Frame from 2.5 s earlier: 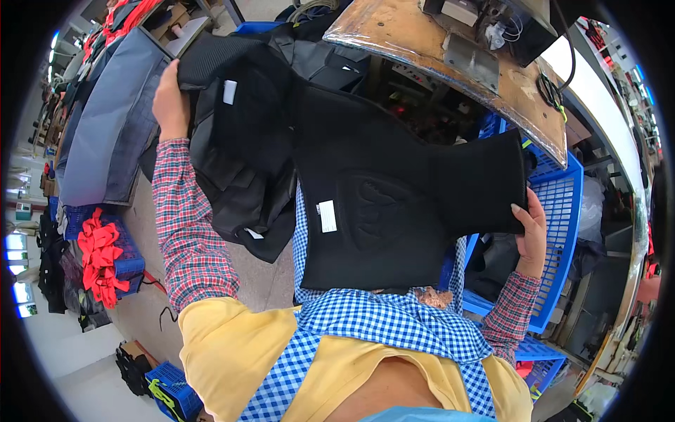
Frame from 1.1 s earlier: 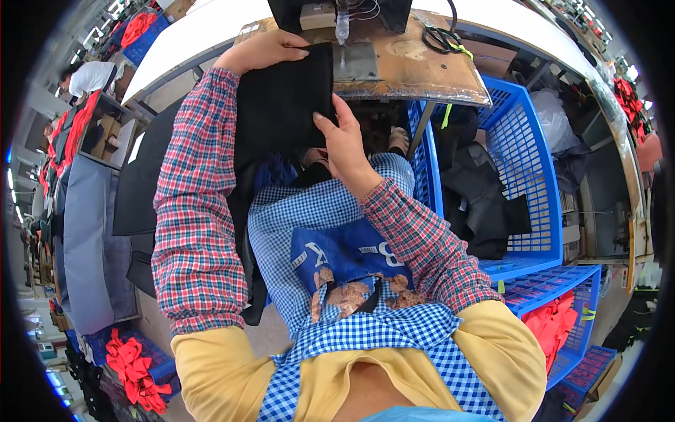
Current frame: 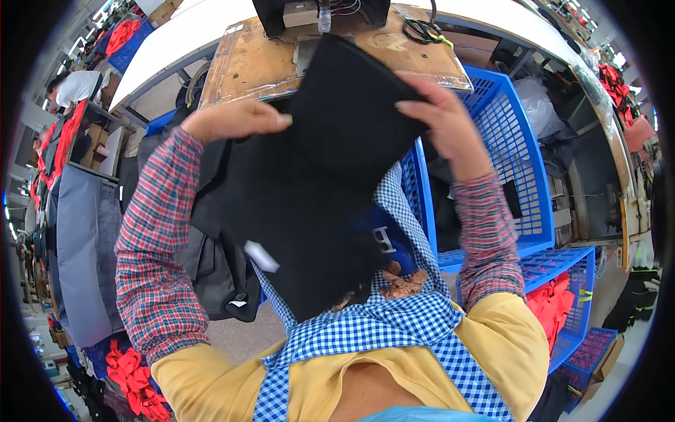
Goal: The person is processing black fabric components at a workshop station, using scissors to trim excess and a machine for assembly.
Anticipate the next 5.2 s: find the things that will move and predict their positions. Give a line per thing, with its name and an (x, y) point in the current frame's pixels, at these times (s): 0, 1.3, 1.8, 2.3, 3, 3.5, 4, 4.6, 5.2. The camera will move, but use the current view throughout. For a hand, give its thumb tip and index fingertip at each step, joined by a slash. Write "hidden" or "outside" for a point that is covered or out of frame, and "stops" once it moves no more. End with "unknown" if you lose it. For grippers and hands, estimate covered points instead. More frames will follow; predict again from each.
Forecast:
black padded fabric panel with white label: (311, 190) (403, 224) (382, 166) (369, 135) (365, 122) (363, 121) (363, 122) (473, 209) (473, 209)
black padded fabric panel with white label: (211, 179) (266, 220) (232, 134) (229, 133) (229, 133) (233, 144) (234, 139) (255, 126) (279, 121)
left hand: (287, 123)/(277, 133) (324, 178)/(308, 167) (285, 88)/(281, 80) (288, 67)/(283, 64) (285, 55)/(287, 55) (284, 52)/(284, 52) (278, 56)/(276, 53) (261, 76)/(267, 76) (274, 84)/(276, 78)
right hand: (402, 106)/(393, 77) (378, 176)/(375, 142) (368, 86)/(359, 78) (357, 59)/(354, 48) (356, 48)/(350, 41) (355, 45)/(351, 41) (362, 43)/(357, 38) (458, 65)/(411, 66) (269, 379)/outside

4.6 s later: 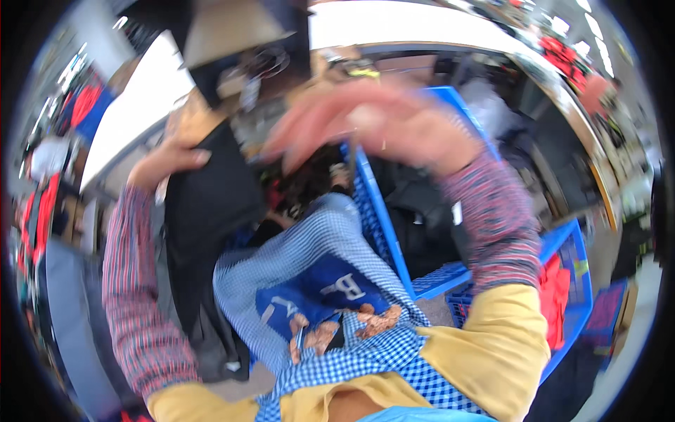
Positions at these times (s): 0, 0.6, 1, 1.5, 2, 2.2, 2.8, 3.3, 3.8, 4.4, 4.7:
black padded fabric panel with white label: (209, 206) (232, 199) (223, 192) (226, 181) (272, 243) (319, 231) (412, 237) (410, 252) (452, 273) (401, 272) (357, 238)
black padded fabric panel with white label: hidden hidden hidden hidden hidden (199, 270) (276, 302) (306, 285) (271, 270) (263, 291) (231, 247)
left hand: (205, 158)/(212, 154) (217, 164)/(220, 156) (224, 151)/(226, 145) (227, 143)/(229, 138) (256, 193)/(250, 193) (250, 214)/(240, 205) (360, 215)/(326, 206) (395, 243)/(383, 231) (382, 280)/(376, 268) (295, 234)/(270, 218) (260, 188)/(245, 175)
right hand: (352, 133)/(311, 145) (186, 420)/outside (182, 395)/outside (169, 383)/outside (317, 188)/(313, 157) (394, 133)/(382, 103) (422, 188)/(421, 172) (417, 259)/(403, 239) (403, 266)/(387, 260) (327, 207)/(328, 192) (298, 184)/(301, 149)

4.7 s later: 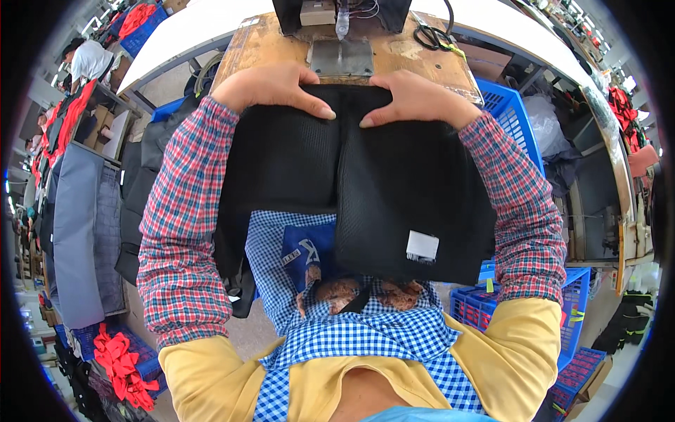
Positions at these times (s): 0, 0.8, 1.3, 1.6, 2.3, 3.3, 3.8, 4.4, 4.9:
black padded fabric panel with white label: (411, 195) (410, 121) (408, 115) (409, 114) (409, 117) (398, 126) (478, 222) stops
black padded fabric panel with white label: (276, 169) (274, 107) (273, 101) (275, 99) (277, 97) (245, 128) (333, 176) (374, 169) (381, 183)
left hand: (329, 115)/(311, 101) (325, 61)/(310, 56) (324, 53)/(313, 52) (323, 50)/(313, 50) (322, 48)/(311, 47) (282, 59)/(270, 64) (347, 119)/(327, 117) (338, 96)/(329, 101) (361, 129)/(357, 125)
right hand: (367, 124)/(376, 93) (355, 65)/(358, 54) (356, 60)/(359, 52) (356, 55)/(364, 48) (357, 56)/(362, 46) (380, 54)/(384, 41) (399, 137)/(393, 122) (493, 116)/(484, 108) (429, 43)/(430, 35)

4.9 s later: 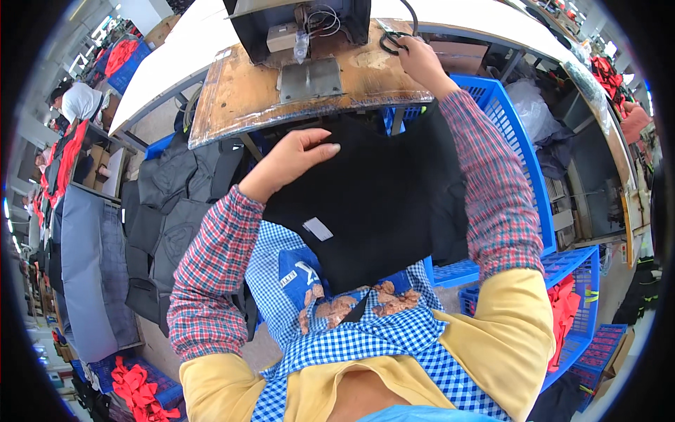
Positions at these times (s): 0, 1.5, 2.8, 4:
black padded fabric panel with white label: (364, 200) (363, 206) (363, 201) (345, 148)
black-handled scissors with yellow-green strap: (392, 39) (401, 108) (400, 47) (400, 47)
left hand: (336, 151)/(334, 146) (333, 160)/(341, 141) (323, 150)/(330, 153) (301, 89)/(311, 94)
right hand: (398, 49)/(398, 41) (429, 116)/(397, 90) (363, 69)/(370, 67) (311, 64)/(315, 66)

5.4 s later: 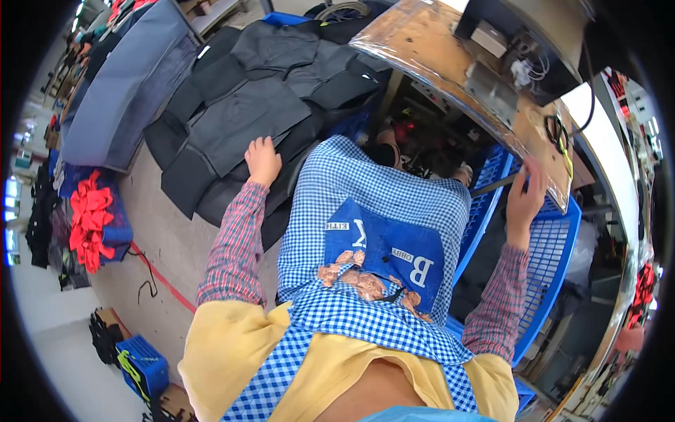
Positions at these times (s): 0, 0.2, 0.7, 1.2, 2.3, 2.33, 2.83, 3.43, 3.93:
black embossed leather-look panel: (245, 121) (243, 119) (233, 125) (302, 188) (437, 208) (437, 203) (433, 140) (441, 135) (492, 204)
black embossed leather-look panel: (276, 47) (276, 47) (276, 47) (275, 87) (336, 73) (336, 73) hidden hidden (372, 100)
left hand: (278, 153)/(272, 140) (270, 144)/(265, 139) (267, 135)/(263, 131) (354, 226)/(365, 215) (429, 112)/(429, 102) (433, 104)/(433, 94) (474, 54)/(470, 52) (483, 56)/(480, 54) (475, 106)/(449, 99)
right hand: (528, 167)/(530, 156) (508, 195)/(509, 185) (483, 195)/(483, 186) (466, 167)/(440, 167) (446, 178)/(449, 152) (447, 172)/(451, 145) (478, 116)/(486, 101) (482, 114)/(487, 102) (512, 167)/(516, 147)

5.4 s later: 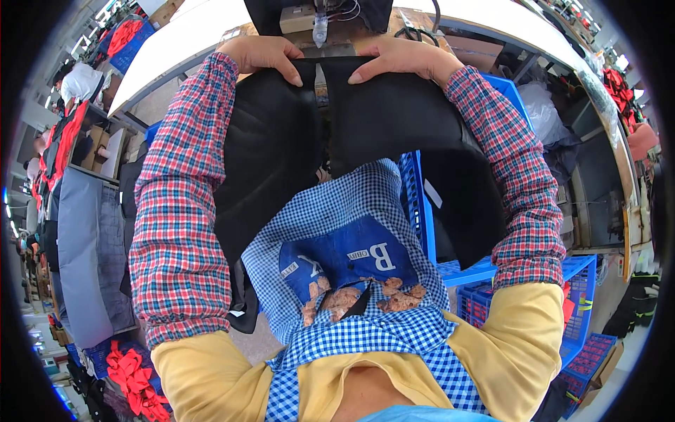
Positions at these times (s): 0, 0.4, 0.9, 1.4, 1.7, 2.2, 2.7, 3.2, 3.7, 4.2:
black embossed leather-look panel: (422, 137) (429, 125) (429, 114) (433, 126) (435, 126) (430, 137) (463, 230) hidden hidden hidden
black embossed leather-look panel: (269, 148) (276, 130) (278, 121) (282, 118) (261, 138) (263, 150) (324, 210) (425, 197) (405, 144) (415, 128)
left hand: (298, 84)/(303, 71) (300, 69)/(305, 56) (303, 63)/(305, 51) (299, 61)/(299, 48) (269, 61)/(272, 45) (277, 70)/(279, 56) (362, 124)/(348, 118) (306, 148)/(297, 143) (354, 121)/(346, 96) (349, 89)/(335, 71)
right hand: (355, 81)/(355, 70) (353, 61)/(355, 55) (351, 58)/(354, 54) (357, 62)/(360, 49) (362, 51)/(364, 42) (369, 66)/(370, 56) (368, 152)/(365, 134) (459, 135)/(459, 112) (392, 70)/(394, 63) (363, 41)/(361, 31)

